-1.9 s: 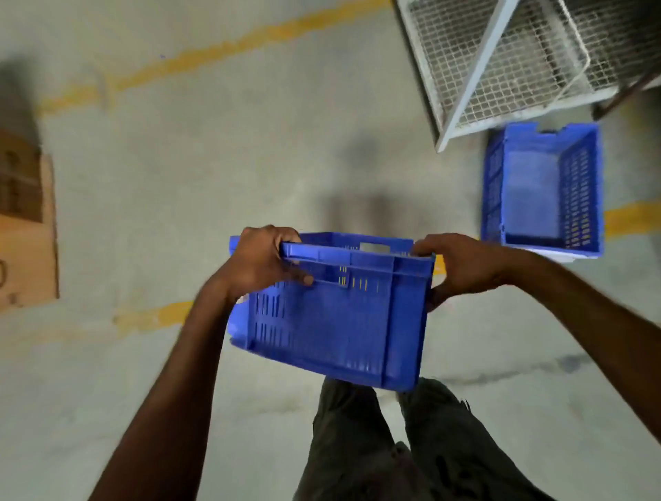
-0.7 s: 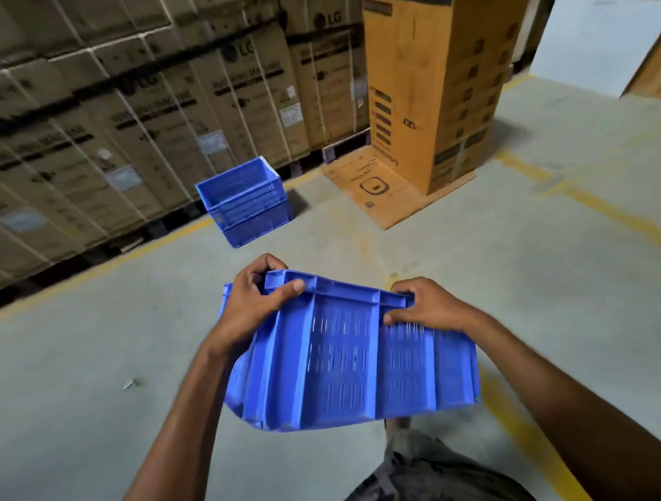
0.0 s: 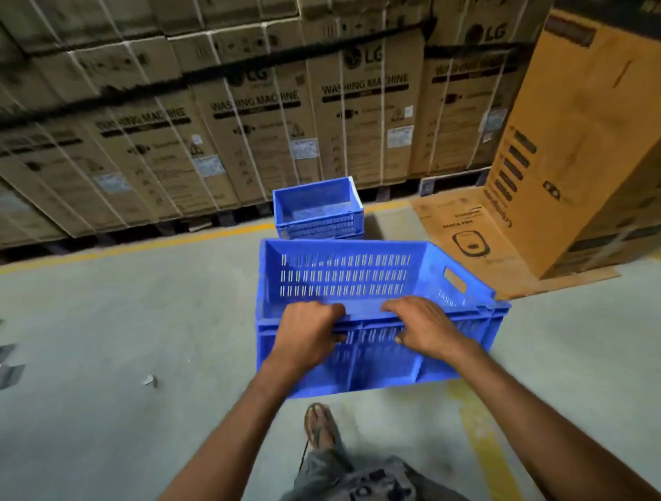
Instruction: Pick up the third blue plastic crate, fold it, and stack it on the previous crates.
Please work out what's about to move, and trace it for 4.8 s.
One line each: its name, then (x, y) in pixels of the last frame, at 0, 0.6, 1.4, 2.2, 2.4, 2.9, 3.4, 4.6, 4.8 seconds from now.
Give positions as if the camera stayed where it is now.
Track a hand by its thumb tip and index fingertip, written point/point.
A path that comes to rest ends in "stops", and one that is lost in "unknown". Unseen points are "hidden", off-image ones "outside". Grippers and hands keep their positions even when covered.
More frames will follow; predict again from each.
blue plastic crate: (370, 313) (311, 209) (302, 159) (298, 173) (300, 175) (298, 177) (297, 179) (277, 179) (275, 177)
left hand: (344, 336)/(330, 319) (292, 205)/(292, 196) (279, 181)/(273, 180) (275, 202)/(274, 201) (275, 202)/(274, 203) (272, 203)/(273, 202) (273, 206)/(273, 202) (269, 194)/(266, 196) (265, 196)/(265, 199)
right hand: (401, 334)/(384, 310) (350, 223)/(341, 211) (321, 173)/(317, 172) (318, 194)/(314, 194) (316, 195)/(313, 195) (309, 194)/(308, 193) (309, 198)/(307, 196) (264, 185)/(272, 187) (261, 189)/(267, 192)

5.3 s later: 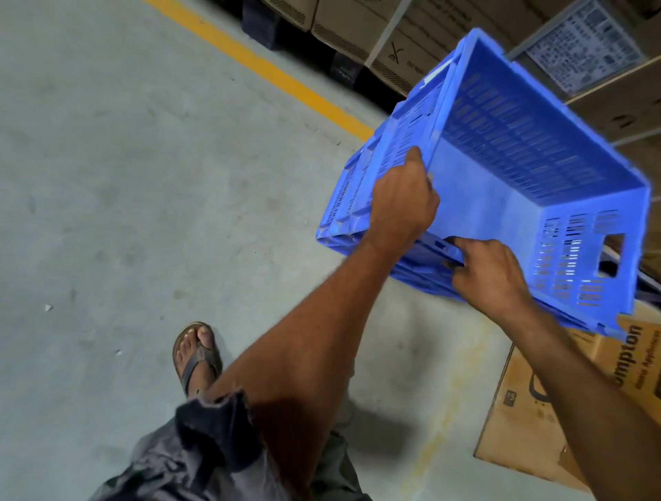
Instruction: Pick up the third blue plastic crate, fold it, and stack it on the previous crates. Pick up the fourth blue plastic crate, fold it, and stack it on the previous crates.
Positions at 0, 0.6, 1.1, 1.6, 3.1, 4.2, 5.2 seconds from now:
blue plastic crate: (506, 186) (501, 181) (505, 194) (514, 188) (531, 265) hidden hidden
left hand: (428, 177)/(412, 164) (435, 176)/(421, 152) (438, 175)/(422, 153) (432, 173)/(420, 155) (399, 204)/(427, 200) unknown
right hand: (458, 266)/(443, 249) (479, 281)/(456, 253) (465, 266)/(449, 246) (465, 259)/(448, 244) (490, 276)/(494, 268) unknown

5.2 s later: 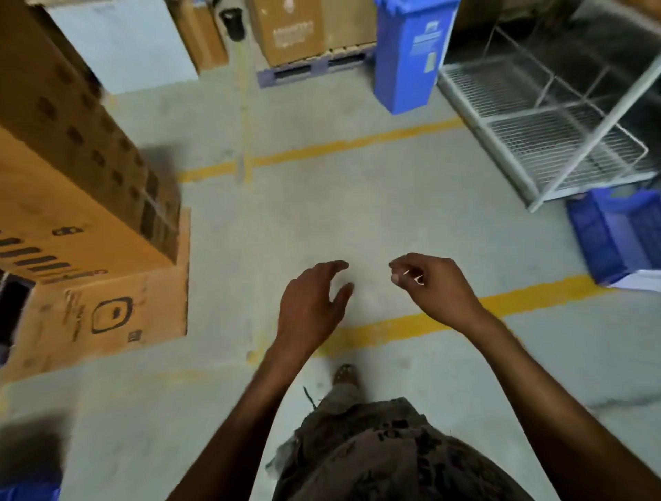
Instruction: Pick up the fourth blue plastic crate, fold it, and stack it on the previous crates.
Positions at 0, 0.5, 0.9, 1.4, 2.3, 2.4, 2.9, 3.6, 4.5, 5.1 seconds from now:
blue plastic crate with notched end: (622, 238) (622, 238) (622, 238) (622, 238) (630, 237) (632, 238) outside outside (543, 327) (336, 396)
left hand: (357, 279)/(353, 260) (536, 209)/(532, 211) outside outside (626, 233)/(625, 233) (628, 237)/(626, 235) outside outside (587, 196)/(570, 241) (318, 481)/outside
right hand: (402, 272)/(398, 266) (580, 215)/(569, 221) outside outside (613, 254)/(615, 252) (624, 258)/(624, 254) outside outside (595, 228)/(580, 209) (274, 337)/(257, 334)

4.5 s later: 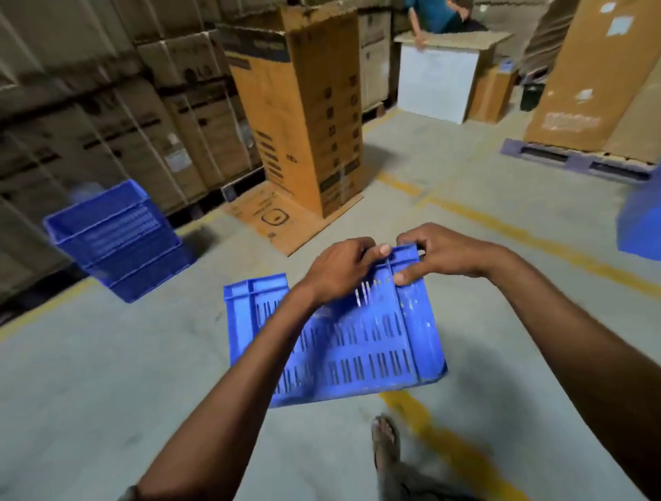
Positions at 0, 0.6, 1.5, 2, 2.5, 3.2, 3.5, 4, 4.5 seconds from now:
blue plastic crate with notched end: (336, 331) (234, 256) (37, 195) (5, 153) outside (40, 169) (50, 179) (54, 196) (53, 193)
left hand: (390, 244)/(367, 269) (193, 256)/(167, 265) (7, 171)/(3, 162) outside outside (28, 203)/(19, 194) (36, 217)/(28, 206) (64, 246)/(61, 246) (61, 238)/(53, 237)
right hand: (395, 281)/(408, 270) (246, 210)/(248, 210) (68, 171)/(70, 165) outside outside (60, 193)/(50, 191) (68, 204)/(59, 203) (65, 209)/(65, 208) (60, 213)/(55, 207)

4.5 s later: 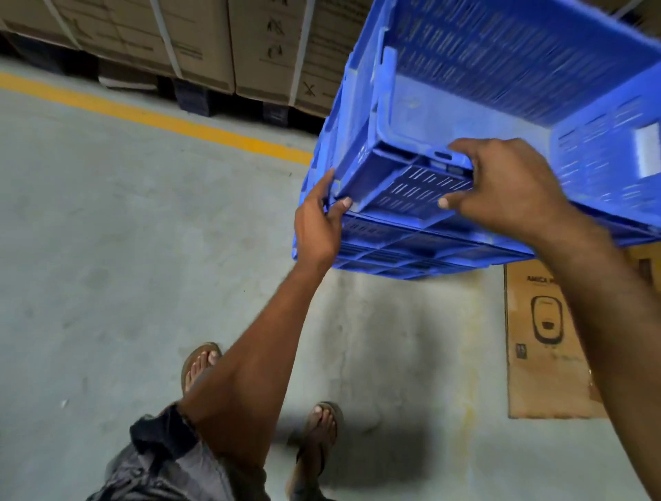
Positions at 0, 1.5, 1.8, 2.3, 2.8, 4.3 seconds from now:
blue plastic crate with notched end: (496, 119) (489, 120) (523, 159) (475, 186) stops
left hand: (346, 203)/(333, 174) (340, 215)/(329, 188) (341, 222)/(335, 203) (342, 219)/(341, 208) (351, 219)/(351, 211) (452, 241)/(450, 234)
right hand: (437, 200)/(441, 159) (406, 190)/(408, 159) (477, 230)/(519, 183) (455, 235)/(457, 228) (459, 237)/(458, 230) (531, 259)/(533, 252)

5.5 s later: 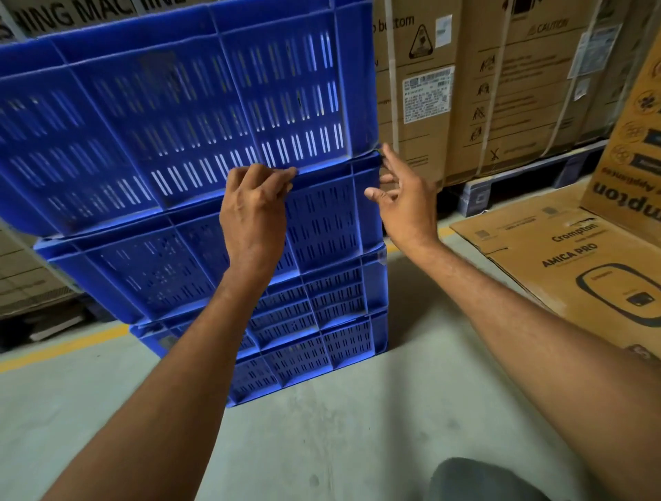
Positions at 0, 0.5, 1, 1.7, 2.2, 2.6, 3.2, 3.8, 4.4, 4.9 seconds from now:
left hand: (283, 182)/(283, 169) (297, 284)/(297, 265) (301, 274)/(306, 266) (296, 344)/(307, 316) (288, 343)/(293, 335) (317, 333)/(306, 325) (274, 341)/(265, 344) (207, 371)/(208, 368) (184, 372)/(186, 375) (190, 372)/(186, 377)
right hand: (368, 192)/(386, 148) (379, 259)/(374, 245) (380, 252)/(379, 249) (378, 311)/(380, 312) (382, 313)/(380, 314) (365, 303)/(373, 310) (352, 319)/(359, 322) (289, 343)/(300, 349) (250, 343)/(261, 346) (251, 344)/(262, 344)

